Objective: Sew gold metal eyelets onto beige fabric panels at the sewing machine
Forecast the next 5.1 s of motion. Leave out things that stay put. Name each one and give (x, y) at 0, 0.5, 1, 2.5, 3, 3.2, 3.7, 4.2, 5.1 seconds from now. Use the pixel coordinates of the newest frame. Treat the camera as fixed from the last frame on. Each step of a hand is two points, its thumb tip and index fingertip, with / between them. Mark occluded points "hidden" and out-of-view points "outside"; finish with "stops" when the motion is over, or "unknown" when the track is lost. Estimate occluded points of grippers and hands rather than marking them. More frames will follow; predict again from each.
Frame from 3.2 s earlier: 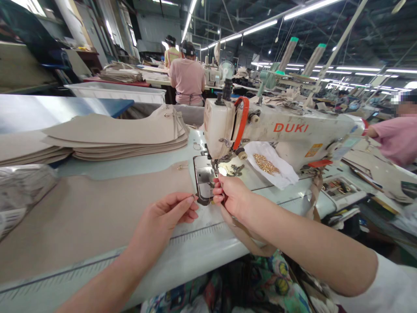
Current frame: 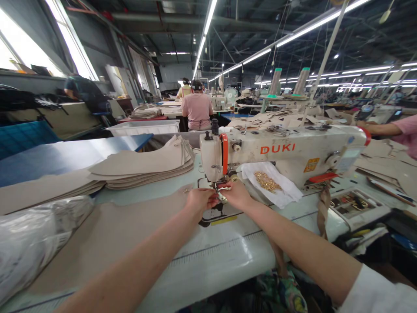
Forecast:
right hand: (221, 191)/(217, 189) (224, 191)/(217, 189) (232, 189)/(223, 187) (222, 199)/(225, 196) unknown

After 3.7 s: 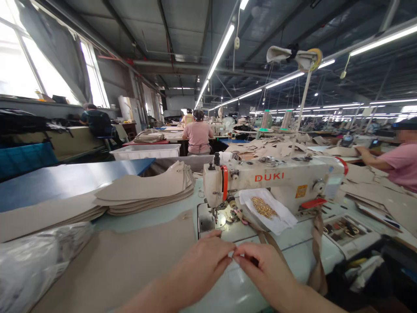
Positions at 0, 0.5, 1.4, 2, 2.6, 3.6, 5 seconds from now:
left hand: (231, 257)/(242, 259) (223, 247)/(218, 258) (217, 218)/(216, 223) (216, 220)/(218, 225) (212, 216)/(215, 219) (212, 216)/(215, 220) (217, 216)/(212, 216)
right hand: (236, 258)/(233, 268) (232, 235)/(234, 243) (221, 216)/(226, 220) (217, 216)/(218, 222) (221, 211)/(226, 220) (220, 211)/(227, 220) (225, 227)/(223, 230)

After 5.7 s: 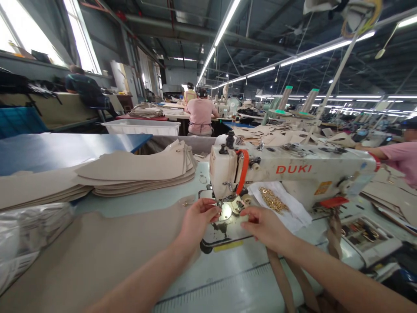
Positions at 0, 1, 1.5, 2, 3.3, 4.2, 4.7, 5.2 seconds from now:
thread snips: hidden hidden hidden hidden (265, 253) (259, 230) hidden hidden
left hand: (223, 207)/(214, 205) (246, 258)/(253, 259) (228, 238)/(229, 250) (226, 240)/(226, 251) (227, 245)/(230, 256) (210, 216)/(213, 222) (213, 214)/(218, 220) (213, 213)/(219, 216)
right hand: (243, 223)/(239, 218) (259, 263)/(259, 271) (251, 208)/(253, 210) (253, 213)/(250, 209) (264, 243)/(261, 269) unknown

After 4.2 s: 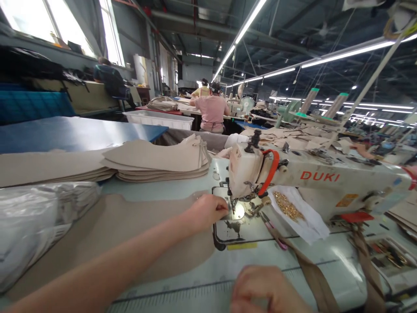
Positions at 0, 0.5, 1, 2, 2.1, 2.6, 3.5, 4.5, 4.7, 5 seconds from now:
left hand: (225, 213)/(227, 219) (226, 211)/(231, 217) (226, 210)/(231, 214) (225, 210)/(230, 214) (226, 210)/(231, 214) (229, 212)/(234, 218) (225, 211)/(231, 215) (228, 209)/(232, 215) stops

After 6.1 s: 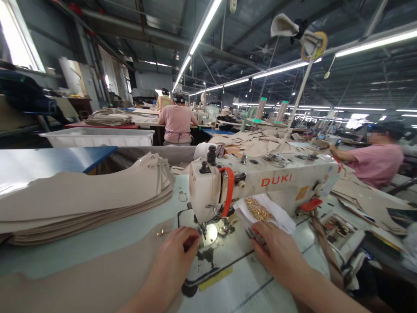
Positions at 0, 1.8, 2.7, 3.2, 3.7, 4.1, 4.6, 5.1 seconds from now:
beige fabric panel: (91, 285) hidden hidden outside stops
small gold metal fitting: (161, 232) (161, 232) (189, 263) (191, 262) (192, 262) (189, 270) (193, 265) (194, 264)
right hand: (254, 238)/(249, 234) (288, 281)/(273, 276) (202, 266)/(198, 270) (203, 265)/(199, 271) (196, 266)/(194, 269) (191, 285)/(191, 275) (202, 268)/(199, 270) (202, 269)/(200, 273)

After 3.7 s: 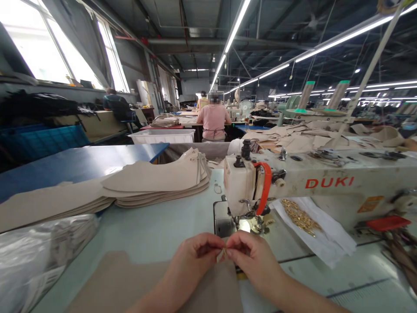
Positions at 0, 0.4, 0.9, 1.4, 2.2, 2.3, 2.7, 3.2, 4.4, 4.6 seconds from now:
beige fabric panel: (153, 285) (153, 285) (153, 285) (153, 285) (153, 285) (153, 285) (153, 285) (151, 299) (152, 305) (149, 300)
left hand: (221, 253)/(225, 251) (216, 261)/(218, 258) (218, 257)/(218, 258) (225, 256)/(230, 256) (222, 258)/(227, 267) (222, 258)/(226, 267) (224, 260)/(229, 265) (223, 260)/(228, 259) (227, 256)/(231, 267) (227, 256)/(230, 267)
right hand: (229, 254)/(227, 255) (224, 269)/(225, 260) (234, 257)/(231, 258) (235, 258)/(232, 261) (235, 258)/(230, 263) (235, 257)/(231, 263) (238, 258)/(236, 266) (236, 260)/(232, 264) outside outside

